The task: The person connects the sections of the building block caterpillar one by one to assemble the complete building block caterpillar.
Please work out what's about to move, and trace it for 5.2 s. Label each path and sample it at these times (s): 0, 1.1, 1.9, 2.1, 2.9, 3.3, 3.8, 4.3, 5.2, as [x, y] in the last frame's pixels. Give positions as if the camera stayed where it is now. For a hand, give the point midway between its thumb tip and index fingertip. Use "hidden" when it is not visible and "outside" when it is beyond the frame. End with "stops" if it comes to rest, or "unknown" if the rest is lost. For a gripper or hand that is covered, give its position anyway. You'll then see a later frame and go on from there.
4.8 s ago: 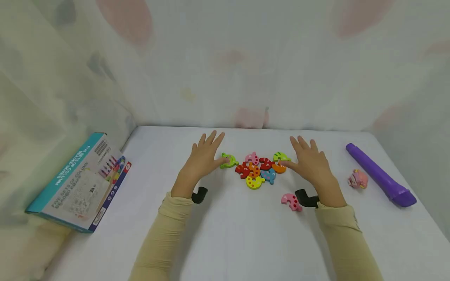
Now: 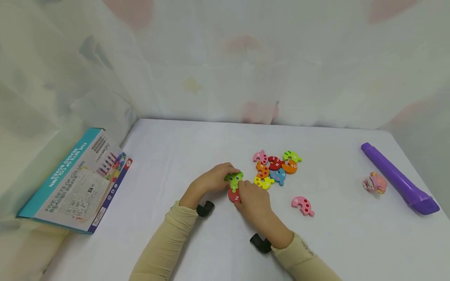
orange dotted block: [262, 170] [261, 170] [255, 183] [252, 199] [246, 203] stops
right hand: [232, 198] [256, 170] [249, 184] [246, 200] [241, 204] [241, 203] [265, 175] [273, 172] [253, 157]

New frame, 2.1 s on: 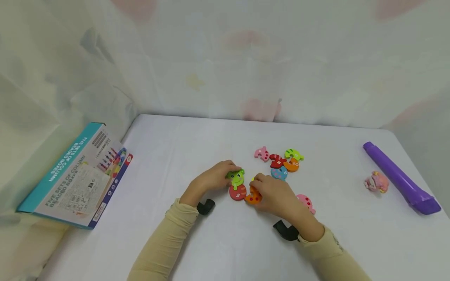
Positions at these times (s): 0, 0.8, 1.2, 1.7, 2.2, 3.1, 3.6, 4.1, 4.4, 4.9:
light pink dotted block: [262, 154] [262, 154] [262, 154] [262, 154] [262, 154] [258, 153] [259, 161] [258, 193] [258, 187] [254, 188]
right hand: [248, 197] [243, 201] [242, 200] [267, 173] [274, 170] [254, 155] [252, 163] [251, 197] [250, 189] [247, 189]

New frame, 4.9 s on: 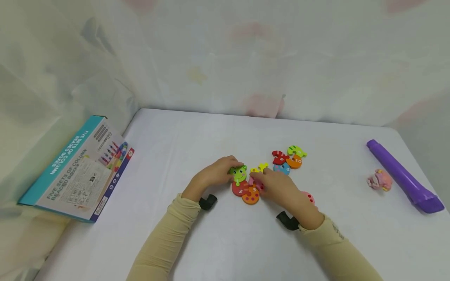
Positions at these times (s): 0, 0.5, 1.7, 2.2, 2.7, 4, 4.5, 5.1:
lime green striped block: [296, 151] [296, 151] [296, 151] [296, 151] [296, 151] [296, 151] [295, 151] [312, 163]
right hand: [249, 185] [250, 185] [249, 182] [250, 181] [249, 183] [303, 160] [295, 161] [307, 165]

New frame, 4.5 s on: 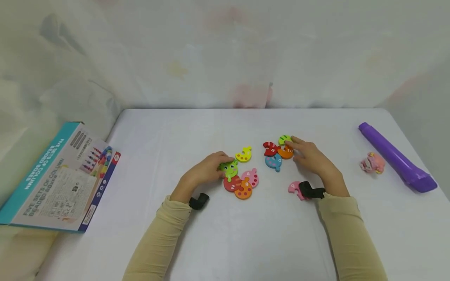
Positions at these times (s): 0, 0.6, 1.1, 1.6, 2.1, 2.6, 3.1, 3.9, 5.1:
lime green striped block: [285, 140] [303, 151] [296, 149] [256, 167] stops
blue dotted block: [273, 162] [273, 162] [273, 162] [273, 162] [273, 162] [273, 162] [276, 160] [275, 164] [269, 176]
right hand: [286, 151] [299, 154] [288, 151] [249, 170] [249, 171] [273, 153] [279, 162] [270, 165] [263, 179]

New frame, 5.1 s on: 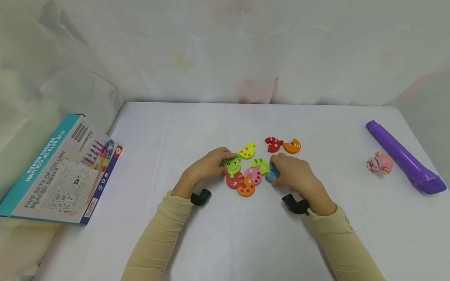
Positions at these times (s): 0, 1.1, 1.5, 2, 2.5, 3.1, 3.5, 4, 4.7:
yellow dotted block: [247, 151] [247, 151] [244, 152] [266, 154] [283, 178] [283, 181] stops
right hand: [266, 176] [254, 152] [240, 154] [260, 153] [278, 179] [278, 183] [278, 183] [277, 185] [304, 166]

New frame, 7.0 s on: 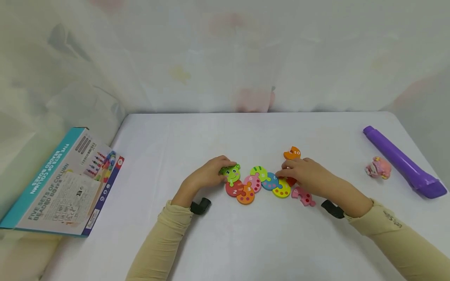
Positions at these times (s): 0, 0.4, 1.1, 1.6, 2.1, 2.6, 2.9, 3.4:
pink block with red dots: [303, 195] [303, 195] [303, 195] [303, 196] [299, 172] [295, 168] stops
right hand: [282, 182] [282, 181] [296, 194] [297, 199] [293, 175] [289, 171] stops

